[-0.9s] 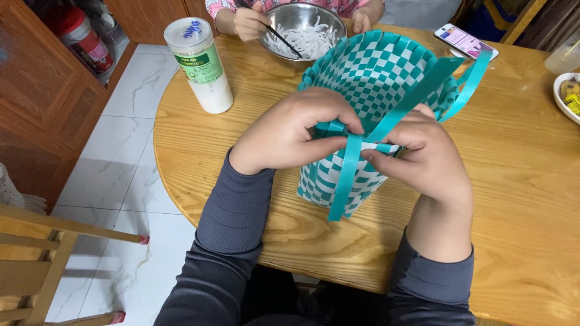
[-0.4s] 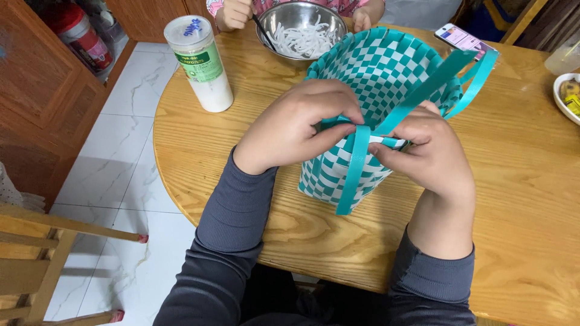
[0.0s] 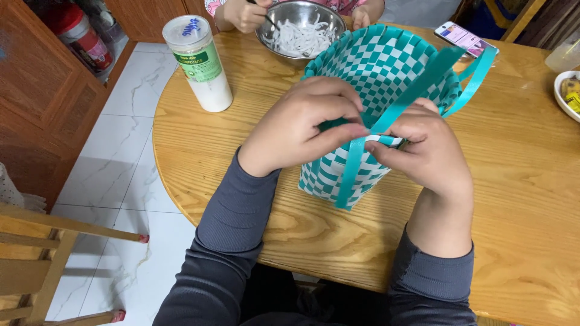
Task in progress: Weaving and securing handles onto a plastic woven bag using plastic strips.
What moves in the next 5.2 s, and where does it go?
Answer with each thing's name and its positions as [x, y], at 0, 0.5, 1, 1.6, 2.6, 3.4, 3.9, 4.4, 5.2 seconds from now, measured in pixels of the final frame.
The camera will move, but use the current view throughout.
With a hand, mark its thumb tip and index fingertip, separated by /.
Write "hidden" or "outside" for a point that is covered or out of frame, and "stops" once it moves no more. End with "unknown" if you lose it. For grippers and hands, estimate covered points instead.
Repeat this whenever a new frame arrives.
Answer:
teal and white woven bag: [376, 109] [376, 108] [378, 108] [391, 104] [389, 100] [385, 107] [382, 106] stops
teal plastic strip: [414, 91] [414, 91] [393, 169] [358, 147] [398, 159] [389, 128] [378, 132] [380, 132] [398, 105]
left hand: [367, 129]/[358, 129] [365, 133]/[355, 131] [380, 165]/[393, 149] [363, 160]/[354, 127] [393, 178]/[398, 164] [381, 137]/[381, 127] [368, 135]/[362, 134] [371, 141]/[359, 141] [368, 133]/[392, 120]
right hand: [367, 143]/[375, 150] [365, 142]/[371, 149] [369, 143]/[376, 148] [388, 123]/[393, 125] [371, 128]/[379, 133] [372, 134]/[386, 151] [376, 137]/[382, 149] [376, 141]/[368, 145] [361, 146]/[365, 150]

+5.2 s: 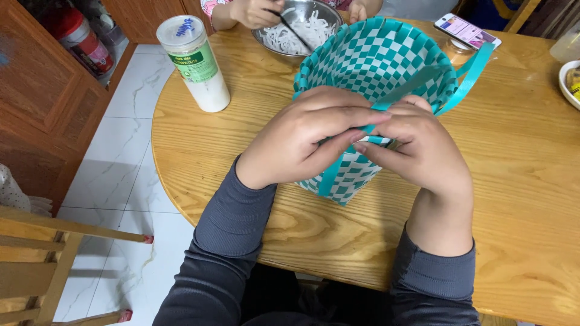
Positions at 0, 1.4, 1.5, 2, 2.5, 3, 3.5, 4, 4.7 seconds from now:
teal and white woven bag: [373, 103] [389, 95] [390, 93] [392, 96] [392, 96] [391, 98] [393, 100] stops
teal plastic strip: [391, 100] [361, 116] [377, 118] [381, 124] [379, 120] [378, 124] [381, 124] [380, 124] [373, 111]
left hand: [362, 129]/[386, 116] [370, 137]/[348, 134] [368, 139]/[363, 149] [374, 138]/[376, 135] [367, 137]/[364, 138] [372, 152]/[364, 146] [368, 143]/[350, 142] [371, 132]/[347, 138] [360, 147]/[351, 147]
right hand: [357, 143]/[363, 147] [384, 109]/[389, 120] [388, 110]/[391, 125] [379, 118]/[382, 129] [388, 116]/[393, 127] [384, 116]/[386, 129] [389, 119]/[389, 129] [383, 127]/[391, 127] [386, 119]/[403, 130]

